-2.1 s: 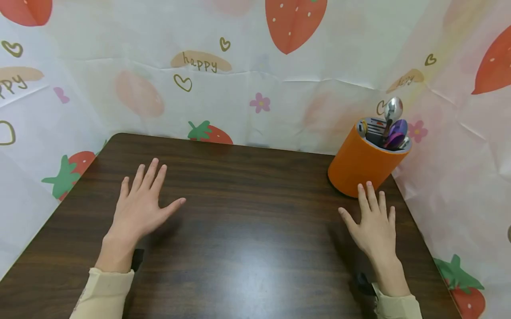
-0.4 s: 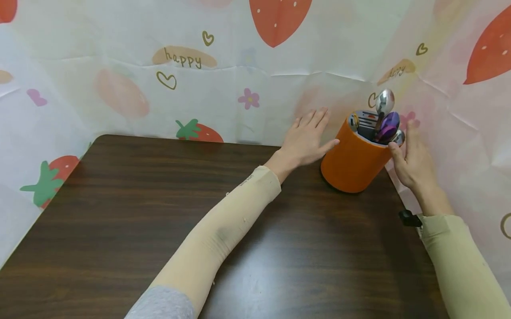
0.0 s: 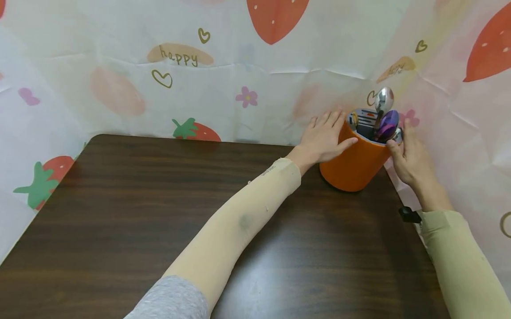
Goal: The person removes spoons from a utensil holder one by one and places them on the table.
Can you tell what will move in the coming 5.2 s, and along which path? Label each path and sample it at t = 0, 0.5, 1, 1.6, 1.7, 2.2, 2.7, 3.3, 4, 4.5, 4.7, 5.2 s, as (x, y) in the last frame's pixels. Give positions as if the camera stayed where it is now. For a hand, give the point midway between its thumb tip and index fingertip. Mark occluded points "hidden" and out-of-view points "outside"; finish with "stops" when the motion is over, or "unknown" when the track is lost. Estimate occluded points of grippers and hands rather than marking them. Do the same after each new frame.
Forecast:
orange utensil holder: (357, 156) (357, 156) (356, 157) (340, 161) (336, 162) (315, 167) (284, 173) (247, 179) (243, 181) stops
pink-handled steel spoon: (397, 136) (396, 136) (393, 136) (376, 137) (370, 139) (347, 141) (311, 146) (269, 151) (263, 151) stops
dark purple long spoon: hidden hidden hidden hidden hidden hidden (299, 149) (254, 153) (247, 153) stops
left hand: (342, 126) (347, 127) (344, 129) (328, 132) (324, 133) (301, 137) (265, 143) (227, 147) (221, 146) unknown
right hand: (385, 130) (382, 131) (376, 131) (360, 136) (357, 136) (336, 140) (307, 146) (270, 152) (269, 149) (275, 144) (270, 147) (261, 151)

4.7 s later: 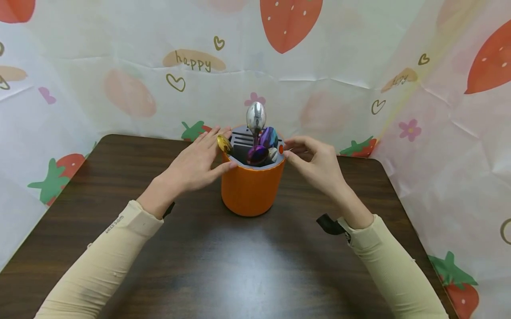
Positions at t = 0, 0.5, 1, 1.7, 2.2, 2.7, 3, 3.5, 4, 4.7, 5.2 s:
pink-handled steel spoon: (273, 153) (273, 153) (271, 154) (277, 147) (290, 145) (318, 150) (317, 174) (305, 223) (303, 237) (294, 240) (292, 242)
right hand: (279, 150) (271, 153) (268, 153) (279, 140) (304, 129) (342, 131) (339, 154) (314, 194) (304, 202) (292, 202) (287, 205)

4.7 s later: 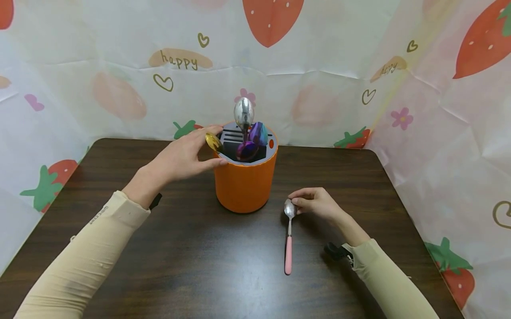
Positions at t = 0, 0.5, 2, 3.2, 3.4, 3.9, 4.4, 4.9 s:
right hand: (286, 197) (282, 201) (279, 202) (287, 178) (289, 164) (266, 150) (253, 149) (252, 150)

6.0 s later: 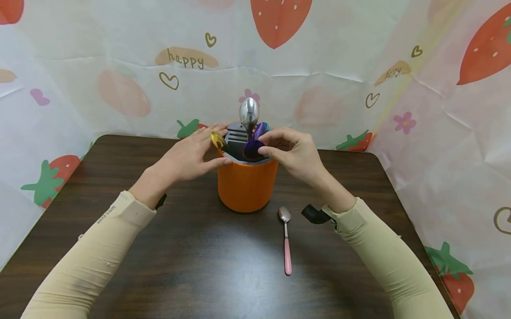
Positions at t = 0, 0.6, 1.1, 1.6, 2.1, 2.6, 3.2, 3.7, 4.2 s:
dark purple long spoon: (254, 150) (255, 144) (264, 135) (275, 134) (300, 130) (321, 146) (320, 185) (317, 215) (312, 226)
right hand: (258, 148) (260, 140) (271, 128) (290, 119) (324, 110) (349, 123) (332, 158) (318, 179) (310, 184)

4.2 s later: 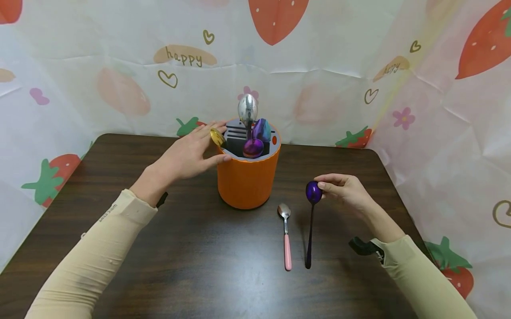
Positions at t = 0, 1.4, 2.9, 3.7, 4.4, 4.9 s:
dark purple long spoon: (311, 222) (304, 237) stops
right hand: (309, 181) (295, 195) (299, 185) (283, 145) (255, 144) (252, 145)

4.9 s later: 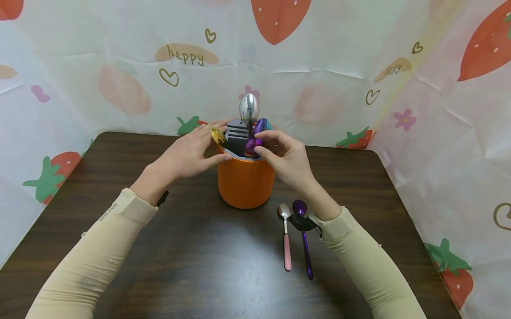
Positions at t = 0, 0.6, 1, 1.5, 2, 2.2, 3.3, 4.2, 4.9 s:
iridescent magenta and blue spoon: (253, 146) (254, 145) (255, 141) (261, 136) (272, 134) (281, 133) (319, 150) (326, 196) (332, 220)
right hand: (253, 144) (252, 142) (256, 138) (266, 131) (284, 122) (296, 119) (346, 133) (334, 157) (322, 178)

